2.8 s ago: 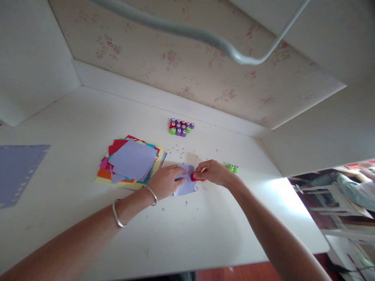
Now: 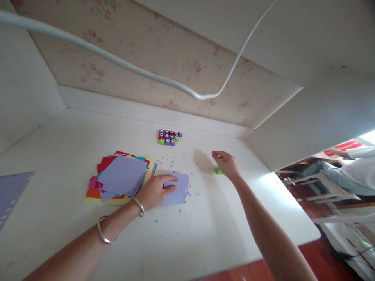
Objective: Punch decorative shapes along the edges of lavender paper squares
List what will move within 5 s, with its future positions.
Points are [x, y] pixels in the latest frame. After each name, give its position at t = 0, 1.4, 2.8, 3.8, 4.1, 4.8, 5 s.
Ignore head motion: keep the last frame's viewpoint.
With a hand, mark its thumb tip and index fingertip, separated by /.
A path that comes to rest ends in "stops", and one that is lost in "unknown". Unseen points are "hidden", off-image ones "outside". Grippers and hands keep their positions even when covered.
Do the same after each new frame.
purple craft punch: [172, 142] [172, 143] [190, 179] stops
right hand: [215, 154]/[212, 154] [173, 146]/[172, 143] [192, 183]/[191, 176] stops

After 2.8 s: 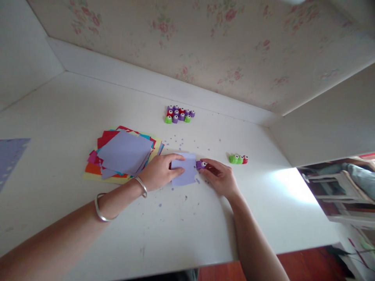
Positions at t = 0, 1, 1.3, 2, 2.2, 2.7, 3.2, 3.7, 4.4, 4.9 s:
left hand: [183, 170]/[185, 160] [184, 169]/[184, 160] [185, 170]/[184, 161] [185, 171]/[185, 161] [184, 171]/[185, 161] [184, 171]/[187, 160] [191, 181]/[189, 168] [188, 179]/[191, 166] stops
right hand: [202, 170]/[201, 161] [202, 169]/[201, 160] [202, 169]/[201, 160] [202, 170]/[201, 161] [201, 170]/[200, 162] [202, 168]/[198, 162] [202, 166]/[198, 160] [202, 166]/[198, 160] [203, 166]/[200, 158] [200, 161]/[198, 160]

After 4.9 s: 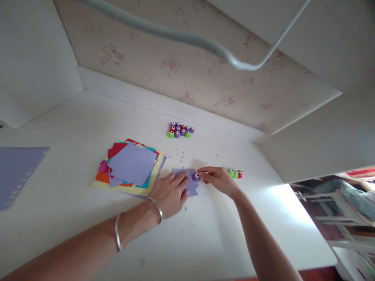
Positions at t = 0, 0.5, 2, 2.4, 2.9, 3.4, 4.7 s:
purple craft punch: [196, 177] [194, 177] [195, 177] [196, 177] [205, 181] [248, 178] hidden
left hand: [187, 190]/[189, 179] [187, 191]/[189, 179] [187, 191]/[189, 179] [187, 190]/[189, 179] [186, 190]/[189, 179] [186, 189]/[189, 180] [186, 190]/[190, 187]
right hand: [200, 174]/[197, 173] [198, 173]/[197, 177] [196, 175]/[196, 177] [198, 178]/[196, 176] [207, 183]/[205, 180] [249, 180]/[248, 177] [237, 159]/[234, 157]

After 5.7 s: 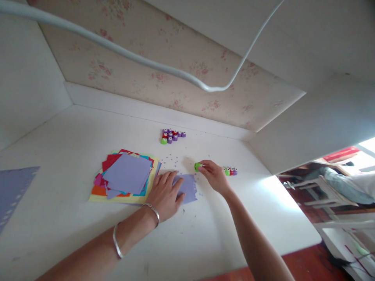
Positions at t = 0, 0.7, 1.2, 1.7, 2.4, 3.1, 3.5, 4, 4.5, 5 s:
green craft punch: [198, 167] [199, 179] [199, 179] [198, 179] [197, 179] [193, 180] stops
left hand: [183, 193]/[184, 181] [179, 189]/[184, 179] [181, 187]/[182, 176] [180, 187]/[183, 176] [180, 188]/[183, 177] [182, 189]/[184, 177] [187, 197]/[189, 188] [186, 196]/[191, 188] [187, 197]/[190, 189] [189, 203]/[191, 190]
right hand: [199, 167]/[198, 164] [202, 181]/[200, 176] [202, 182]/[200, 176] [201, 182]/[199, 176] [200, 183]/[198, 177] [198, 182]/[193, 176] [197, 180]/[193, 176] [197, 180]/[193, 177] [200, 174]/[197, 172] [194, 178]/[191, 178]

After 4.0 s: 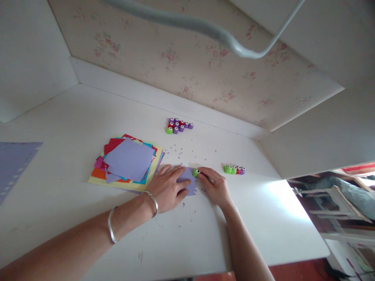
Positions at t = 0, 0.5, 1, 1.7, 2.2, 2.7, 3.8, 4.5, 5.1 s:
green craft punch: [196, 173] [196, 174] [195, 175] [194, 174] [194, 173] [194, 173] [203, 177] [228, 169] [224, 168]
right hand: [201, 174]/[197, 171] [204, 169]/[201, 166] [198, 173]/[195, 172] [195, 172]/[197, 172] [194, 174]/[199, 173] [195, 174]/[199, 173] [207, 180]/[203, 174] [233, 169]/[233, 164] [224, 168]/[226, 163]

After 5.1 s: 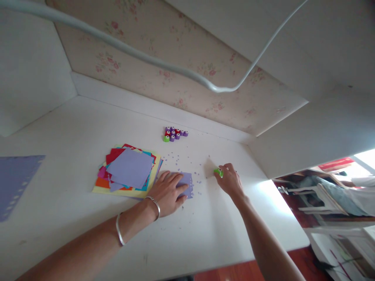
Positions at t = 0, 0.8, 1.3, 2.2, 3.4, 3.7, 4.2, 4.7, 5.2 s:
purple craft punch: [172, 138] [173, 140] [196, 170] [197, 176] stops
left hand: [187, 197]/[189, 187] [184, 197]/[186, 185] [184, 196]/[184, 182] [185, 194]/[186, 179] [182, 183]/[185, 181] stops
right hand: [217, 172]/[219, 167] [174, 141]/[172, 139] [198, 171]/[198, 167] [199, 179]/[197, 174] [197, 178]/[196, 172] stops

